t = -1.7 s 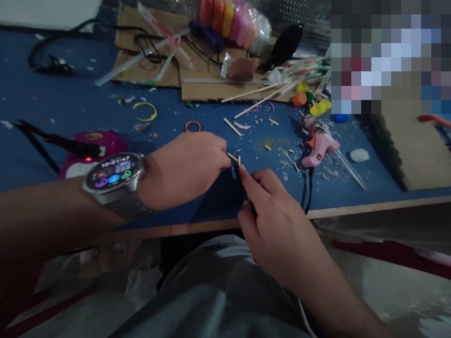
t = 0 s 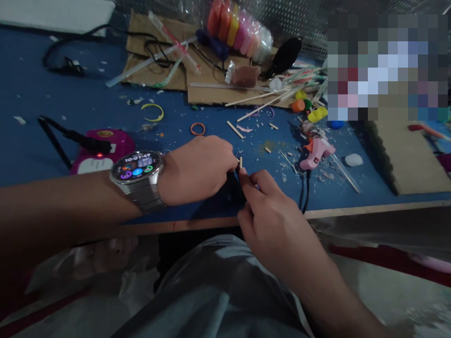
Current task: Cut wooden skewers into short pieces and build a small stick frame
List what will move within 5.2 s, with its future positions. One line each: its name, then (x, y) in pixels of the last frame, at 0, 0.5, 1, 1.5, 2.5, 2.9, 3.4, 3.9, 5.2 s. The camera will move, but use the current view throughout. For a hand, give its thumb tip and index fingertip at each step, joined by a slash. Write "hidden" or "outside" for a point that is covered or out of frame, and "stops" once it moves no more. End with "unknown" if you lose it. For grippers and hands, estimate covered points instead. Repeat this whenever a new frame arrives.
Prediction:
right hand: (247, 201)/(235, 176) (245, 198)/(232, 176) (252, 205)/(240, 173) (247, 199)/(234, 170) (248, 198)/(236, 166) (246, 197)/(235, 166) (243, 196)/(234, 166) (244, 197)/(235, 170) (252, 207)/(237, 177)

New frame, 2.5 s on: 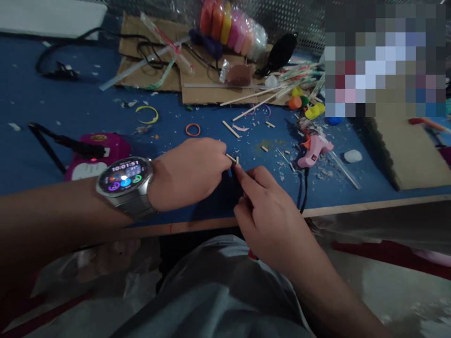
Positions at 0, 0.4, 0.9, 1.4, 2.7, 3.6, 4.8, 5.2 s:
red and black utility knife: (244, 194) (243, 194) (241, 191) (241, 192) (242, 199) (263, 141) (268, 138) (268, 138)
short wooden skewer piece: (231, 158) (232, 158) (230, 158) (232, 157) (232, 157) (232, 145) (218, 160) (218, 162)
left hand: (216, 171)/(215, 178) (215, 172)/(215, 177) (215, 172)/(214, 178) (215, 171)/(217, 178) (218, 170)/(218, 176) (228, 141)/(227, 144) (210, 162)/(213, 162) (210, 168)/(209, 167)
right hand: (244, 199)/(232, 167) (242, 198)/(231, 167) (240, 196)/(230, 166) (241, 198)/(231, 170) (249, 208)/(234, 177) (243, 142)/(235, 135) (233, 160)/(227, 170) (236, 159)/(229, 164)

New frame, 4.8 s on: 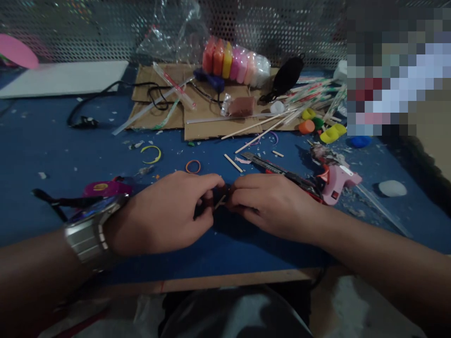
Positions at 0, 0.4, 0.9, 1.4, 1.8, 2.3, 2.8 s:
right hand: (237, 202)/(230, 212) (240, 201)/(233, 206) (241, 200)/(232, 189) (243, 201)/(226, 190) (235, 200)/(236, 201) (234, 199)/(230, 204) (232, 200)/(230, 207)

